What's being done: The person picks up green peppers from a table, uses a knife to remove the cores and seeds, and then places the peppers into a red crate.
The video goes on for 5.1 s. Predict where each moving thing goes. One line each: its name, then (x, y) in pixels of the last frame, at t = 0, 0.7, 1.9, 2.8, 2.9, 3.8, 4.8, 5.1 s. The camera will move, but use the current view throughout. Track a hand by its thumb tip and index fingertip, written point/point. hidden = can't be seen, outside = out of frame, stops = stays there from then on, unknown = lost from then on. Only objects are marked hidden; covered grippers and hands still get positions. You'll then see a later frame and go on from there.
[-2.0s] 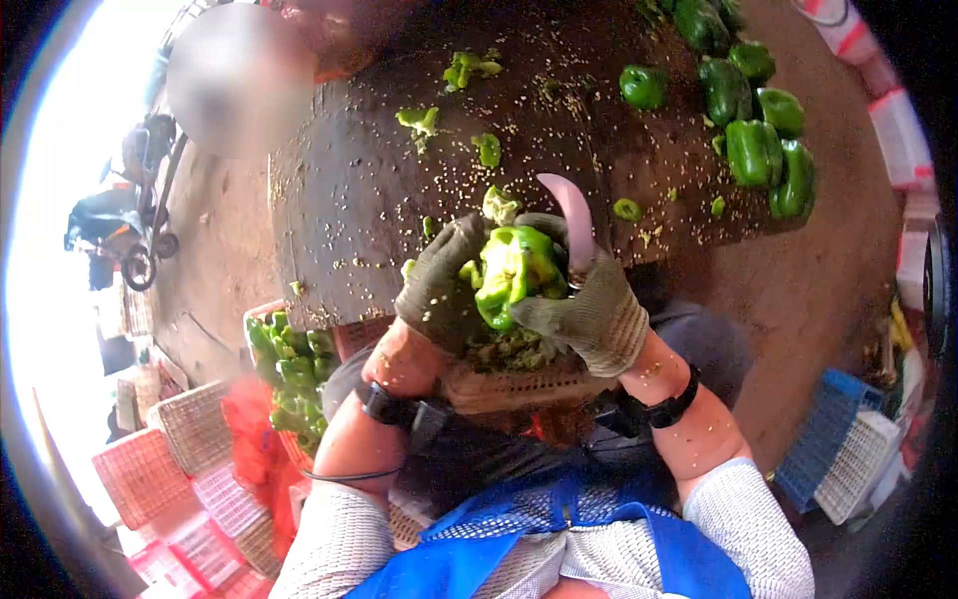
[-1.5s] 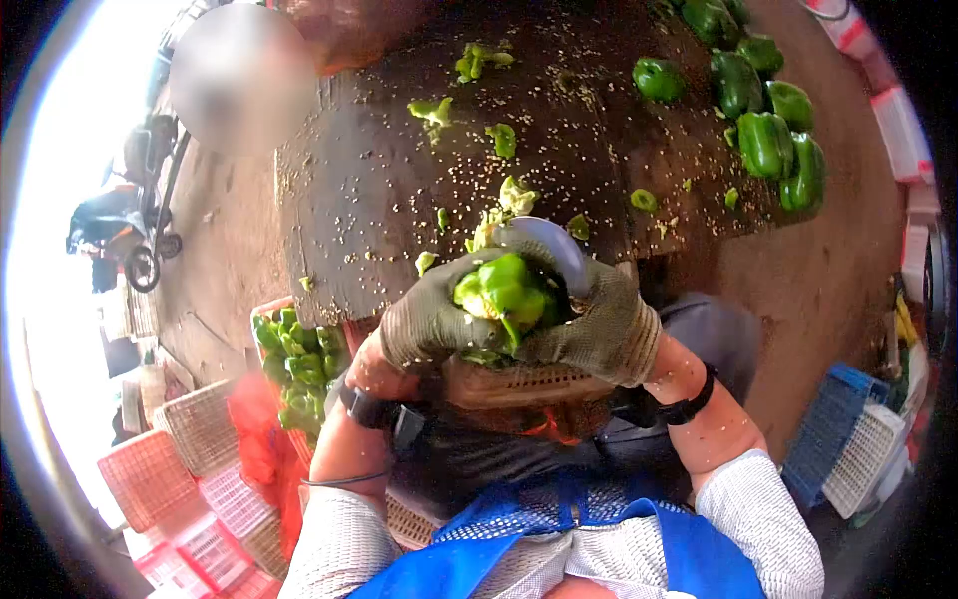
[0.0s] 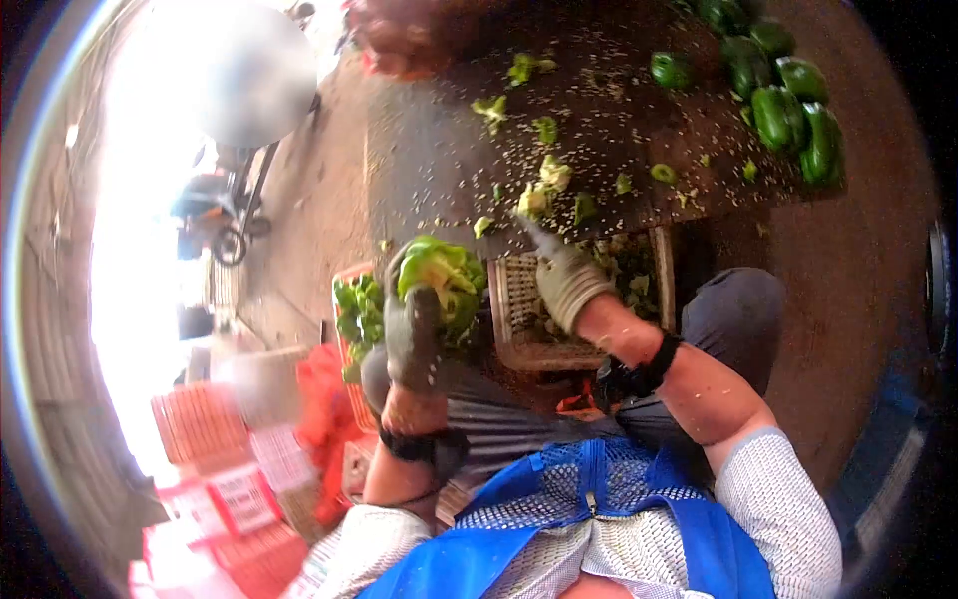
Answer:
curved knife: (542, 240) (558, 242) (553, 206) (560, 256) (561, 262) hidden (556, 259) (592, 260)
split green pepper: (439, 279) (531, 265) (542, 228) (554, 290) (548, 296) (445, 298) (527, 293) (580, 280)
green pepper half: hidden hidden hidden (316, 391) (336, 410) hidden hidden hidden
left hand: (411, 294)/(420, 253) (486, 227)/(550, 234) (512, 192)/(527, 203) (294, 392)/(310, 381) (310, 407)/(323, 400) (307, 357)/(300, 352) (523, 340)/(538, 275) (567, 303)/(594, 294)
right hand: (537, 256)/(531, 224) (516, 295)/(524, 222) (526, 246)/(523, 186) (576, 287)/(571, 287) (556, 293)/(556, 281) (439, 301)/(456, 278) (504, 315)/(532, 236) (548, 299)/(572, 252)

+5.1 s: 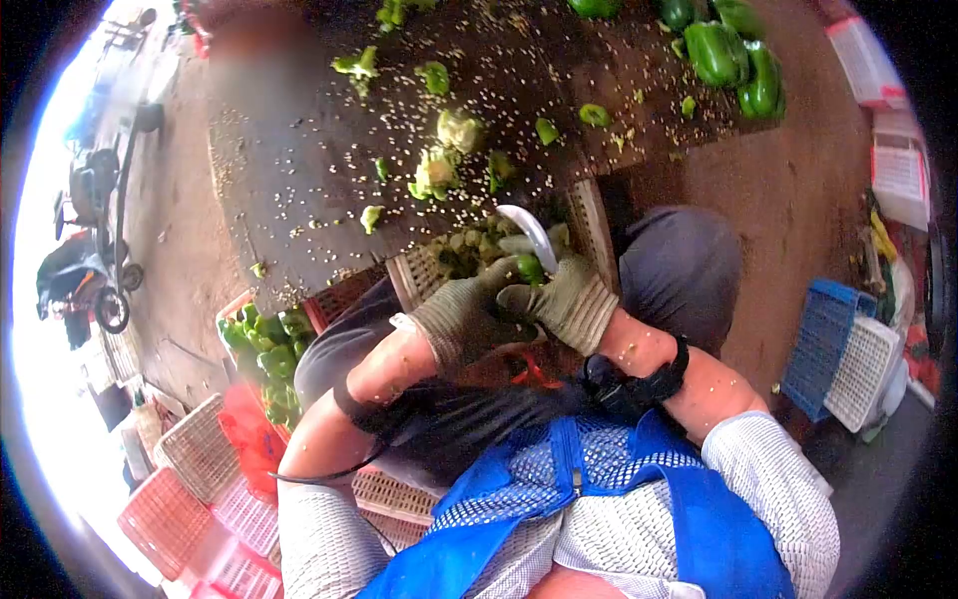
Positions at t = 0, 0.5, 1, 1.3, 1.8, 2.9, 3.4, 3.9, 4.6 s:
curved knife: (537, 240) (517, 190) (546, 203) (513, 248) (471, 204) (488, 108) (435, 85) (561, 56) (456, 166)
split green pepper: (528, 270) (501, 229) (529, 248) (488, 319) (463, 269) (476, 179) (436, 133) (537, 145) (458, 213)
left hand: (524, 306)/(546, 281) (491, 232)/(517, 216) (543, 292)/(559, 259) (485, 384)/(524, 317) (447, 246)/(498, 247) (499, 249)/(500, 170) (451, 153)/(451, 125) (393, 220)/(444, 189) (412, 225)/(404, 169)
right hand: (495, 304)/(505, 233) (476, 288)/(477, 180) (513, 286)/(506, 209) (474, 383)/(458, 249) (438, 335)/(441, 183) (472, 214)/(440, 97) (426, 147)/(432, 125) (513, 110)/(487, 105) (437, 248)/(416, 170)

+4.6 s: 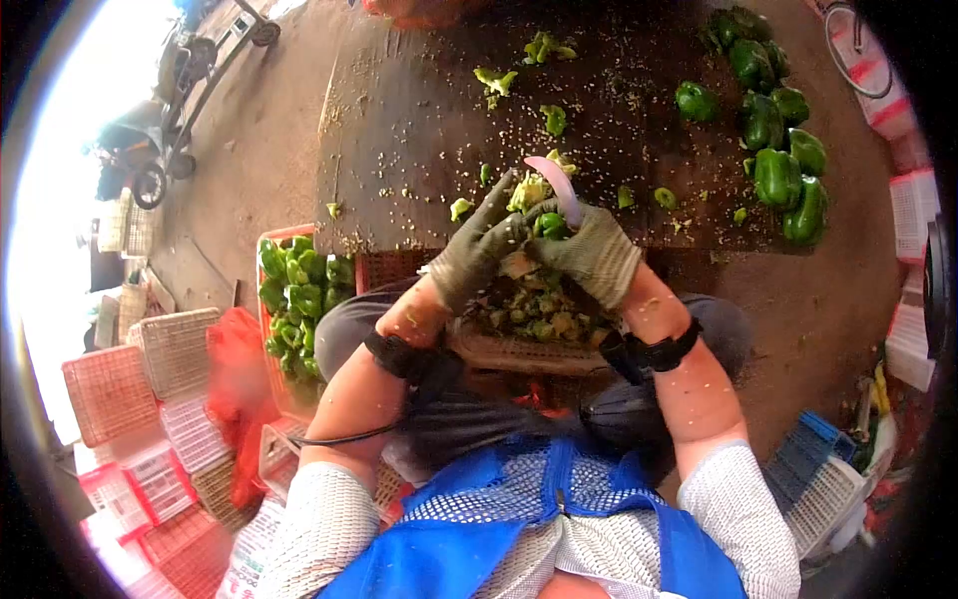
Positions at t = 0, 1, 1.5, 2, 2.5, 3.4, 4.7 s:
curved knife: (563, 192) (343, 389) (379, 321) (338, 268) (485, 292) (689, 244) (724, 267)
split green pepper: (551, 226) (357, 395) (246, 342) hidden hidden hidden hidden
jagged green pepper scrap: (546, 48) (546, 48) (546, 48) (546, 48) (546, 48) (574, 101) hidden
left hand: (517, 220)/(518, 179) (379, 412)/(366, 334) (244, 344)/(238, 332) (270, 319)/(265, 303) (265, 282)/(237, 250) (562, 111)/(585, 103) (613, 224)/(635, 208)
right hand: (526, 245)/(530, 182) (336, 430)/(352, 373) (372, 354)/(382, 324) (320, 306)/(331, 284) (449, 321)/(453, 307) (654, 254)/(664, 222) (692, 273)/(701, 246)

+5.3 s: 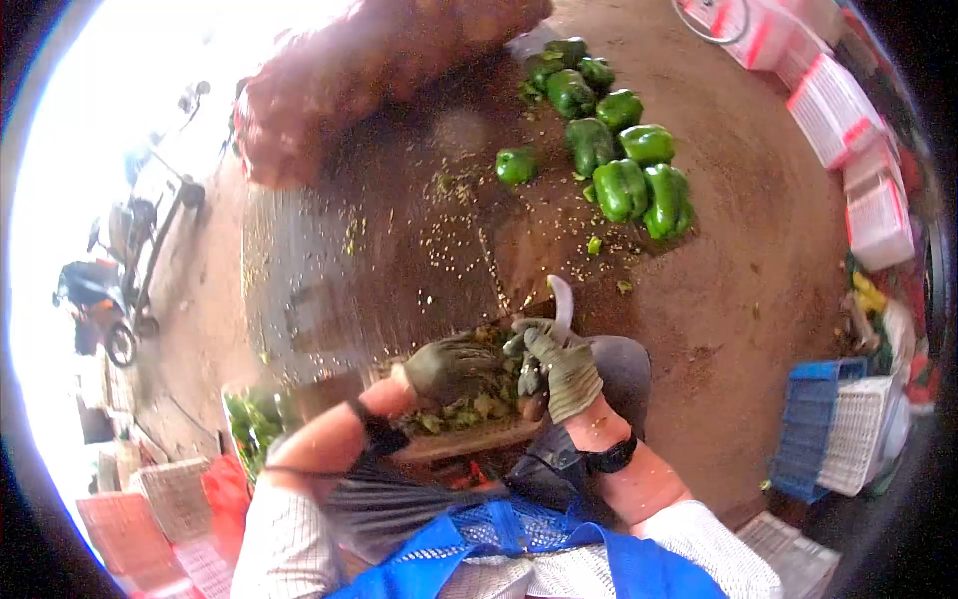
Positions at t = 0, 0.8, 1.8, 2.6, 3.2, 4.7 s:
curved knife: (563, 308) (554, 314) (368, 375) (371, 322) (396, 341) (349, 302)
small round green pepper: (516, 165) (529, 184) (334, 400) (322, 315) (345, 318) (318, 324)
left hand: (478, 391)/(499, 362) (522, 197)/(537, 174) (315, 391)/(354, 353) (362, 344)/(317, 289) (372, 345)/(356, 289) (289, 315)/(323, 281)
right hand: (530, 331)/(518, 329) (528, 336)/(516, 337) (351, 401)/(335, 349) (356, 349)/(352, 337) (372, 357)/(366, 341) (325, 352)/(332, 288)

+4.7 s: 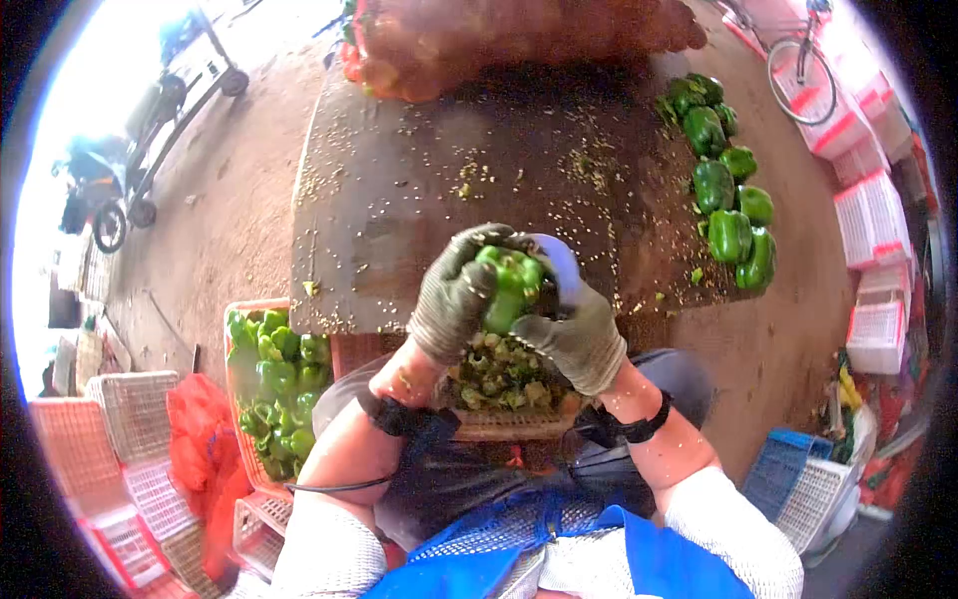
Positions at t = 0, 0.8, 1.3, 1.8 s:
curved knife: (563, 273) (573, 258) (588, 268) (574, 283)
small round green pepper: (509, 286) (569, 298) (561, 291) (551, 300)
left hand: (488, 266)/(505, 231) (573, 311)/(578, 279) (553, 275)/(553, 269) (560, 281)/(559, 276)
right hand: (512, 324)/(529, 245) (572, 320)/(571, 268) (548, 317)/(563, 242) (528, 334)/(554, 258)

